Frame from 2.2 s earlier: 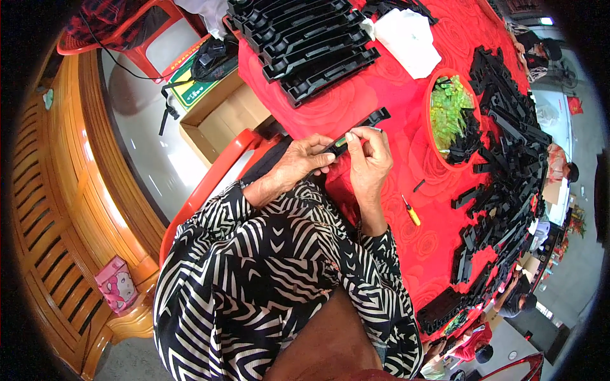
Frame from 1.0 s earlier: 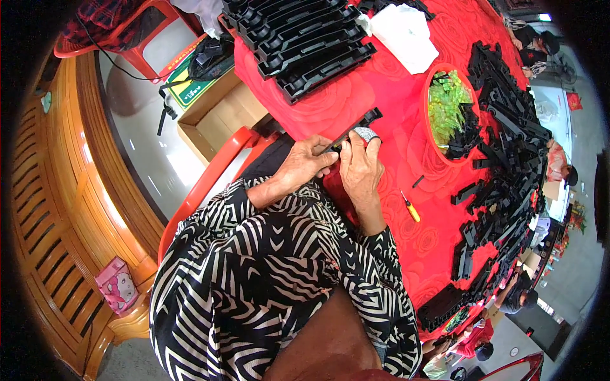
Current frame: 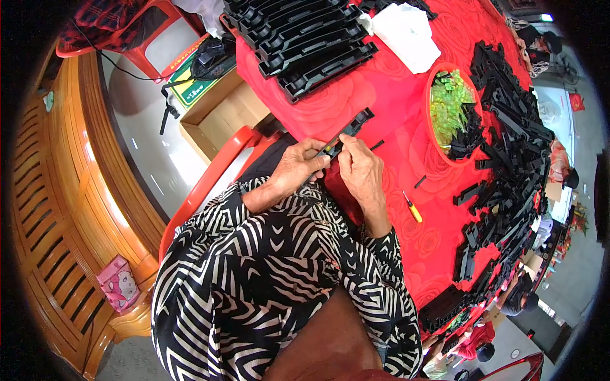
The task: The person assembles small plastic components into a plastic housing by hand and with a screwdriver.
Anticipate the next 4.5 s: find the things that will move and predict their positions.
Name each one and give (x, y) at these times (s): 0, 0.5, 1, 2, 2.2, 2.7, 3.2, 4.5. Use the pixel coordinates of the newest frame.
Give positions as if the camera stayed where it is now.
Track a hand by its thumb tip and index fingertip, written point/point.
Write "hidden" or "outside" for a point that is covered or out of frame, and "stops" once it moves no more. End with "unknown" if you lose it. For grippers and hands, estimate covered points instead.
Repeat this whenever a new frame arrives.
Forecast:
screwdriver with gray wrapped handle: hidden hidden hidden (359, 139) (357, 136) (364, 133) (349, 137) (346, 139)
right hand: (346, 149)/(344, 136) (343, 147)/(342, 137) (339, 151)/(339, 139) (373, 126)/(366, 119) (371, 123)/(364, 117) (380, 119)/(373, 111) (364, 124)/(356, 118) (361, 128)/(353, 121)

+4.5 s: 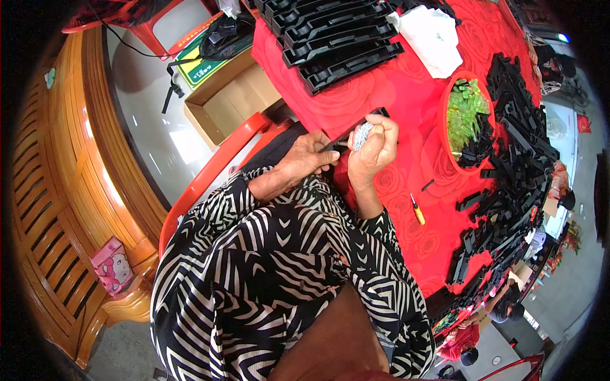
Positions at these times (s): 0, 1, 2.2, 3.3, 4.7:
long black plastic housing: (340, 145) (344, 133) (336, 125) (344, 128) (333, 129)
screwdriver with gray wrapped handle: (361, 136) hidden (392, 150) (398, 160) (365, 121)
thin black plastic strip: (389, 145) (389, 145) (382, 147) (381, 176) (337, 127)
left hand: (338, 154)/(333, 149) (332, 147)/(329, 141) (313, 127)/(300, 118) (360, 166)/(355, 178) (322, 133)/(321, 139)
right hand: (377, 127)/(370, 119) (386, 149)/(400, 140) (384, 145)/(393, 146) (378, 177)/(384, 170) (346, 118)/(349, 120)

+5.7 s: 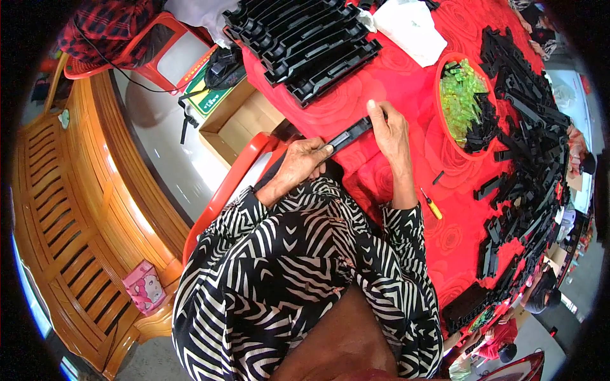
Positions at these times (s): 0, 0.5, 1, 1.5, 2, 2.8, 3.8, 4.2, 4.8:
long black plastic housing: (341, 141) (342, 147) (344, 146) (345, 149) (352, 117) (329, 108) (331, 144) stops
screwdriver with gray wrapped handle: hidden hidden hidden hidden hidden (374, 155) (395, 116) (362, 107) (348, 108)
left hand: (329, 146)/(325, 159) (326, 151)/(321, 156) (330, 150)/(323, 153) (335, 150)/(325, 156) (339, 145)/(333, 143) (332, 109)/(337, 110) (327, 148)/(327, 158) stops
right hand: (374, 102)/(378, 111) (368, 121)/(370, 123) (374, 120)/(375, 124) (376, 128)/(377, 132) (408, 125)/(398, 125) (390, 151)/(381, 145) (401, 117)/(402, 102) (371, 107)/(369, 91) (355, 105)/(348, 91)

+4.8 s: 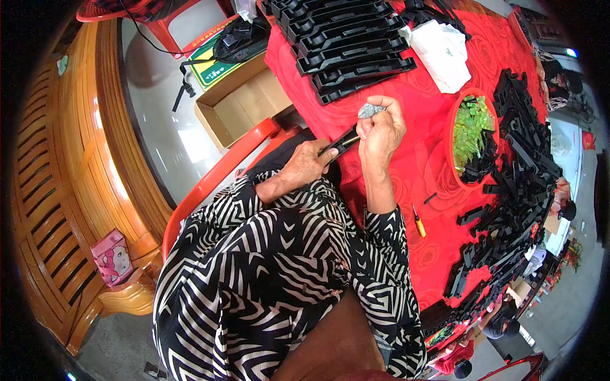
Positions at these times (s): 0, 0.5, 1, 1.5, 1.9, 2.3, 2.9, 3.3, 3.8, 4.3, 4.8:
screwdriver with gray wrapped handle: (367, 114) (365, 120) (359, 123) (364, 121) (363, 125) (356, 124) (363, 122) (362, 122) (363, 122) (356, 126) (423, 129)
right hand: (374, 114)/(372, 99) (376, 117)/(368, 108) (372, 118)/(361, 113) (376, 117)/(366, 110) (374, 119)/(363, 114) (371, 117)/(359, 113) (374, 119)/(366, 110) (373, 118)/(363, 110) (374, 117)/(364, 110) (369, 118)/(356, 116) (436, 134)/(429, 118)

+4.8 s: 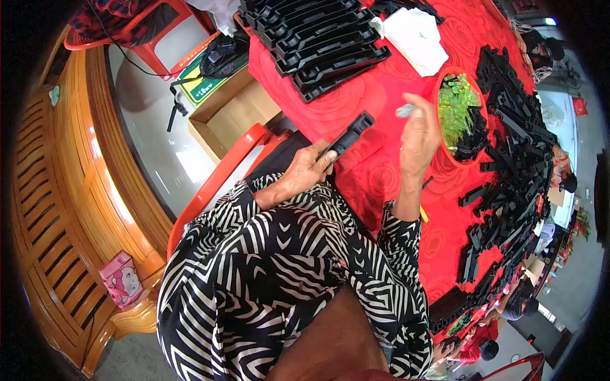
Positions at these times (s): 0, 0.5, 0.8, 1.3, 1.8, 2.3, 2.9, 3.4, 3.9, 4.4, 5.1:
long black plastic housing: (336, 149) (357, 146) (392, 110) (373, 128) (382, 165) (376, 169) (376, 174) (372, 168) (371, 175) (335, 155) (332, 156)
screwdriver with gray wrapped handle: (405, 111) (393, 156) (404, 152) (393, 154) (426, 136) (422, 151) (414, 155) (413, 151) (411, 158) (428, 151) (373, 128)
left hand: (335, 153)/(331, 160) (349, 149)/(342, 126) (381, 150)/(374, 133) (372, 131)/(370, 130) (369, 169)/(375, 161) (361, 169)/(358, 169) (374, 175)/(366, 182) (367, 167)/(358, 168) (365, 173)/(356, 176) (335, 156)/(329, 166) (331, 156)/(322, 167)
right hand: (418, 113)/(410, 100) (408, 131)/(395, 135) (438, 153)/(419, 141) (411, 154)/(403, 143) (456, 135)/(434, 121) (443, 151)/(430, 137) (435, 157)/(425, 144) (431, 155)/(423, 142) (428, 163)/(421, 149) (447, 151)/(440, 139) (392, 120)/(383, 112)

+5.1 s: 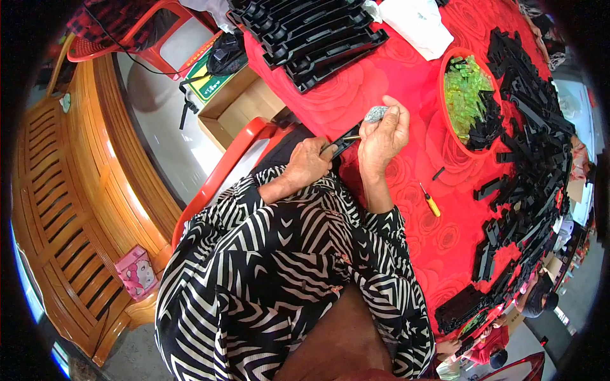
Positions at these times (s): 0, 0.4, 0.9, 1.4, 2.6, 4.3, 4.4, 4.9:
long black plastic housing: (336, 148) (338, 146) (340, 147) (340, 146) (340, 150) (348, 148) (349, 154) (356, 149)
screwdriver with gray wrapped handle: (375, 116) (373, 116) (379, 117) (375, 113) (377, 119) (407, 137) (403, 137) (383, 151)
left hand: (335, 148)/(326, 159) (336, 147)/(329, 158) (338, 149)/(332, 158) (337, 148)/(333, 157) (338, 152)/(333, 159) (344, 151)/(342, 161) (347, 157)/(346, 165) (351, 153)/(351, 166)
right hand: (394, 107)/(385, 100) (393, 106)/(382, 99) (399, 106)/(389, 100) (394, 99)/(383, 94) (395, 107)/(384, 101) (430, 132)/(418, 119) (424, 134)/(405, 118) (389, 139)/(390, 127)

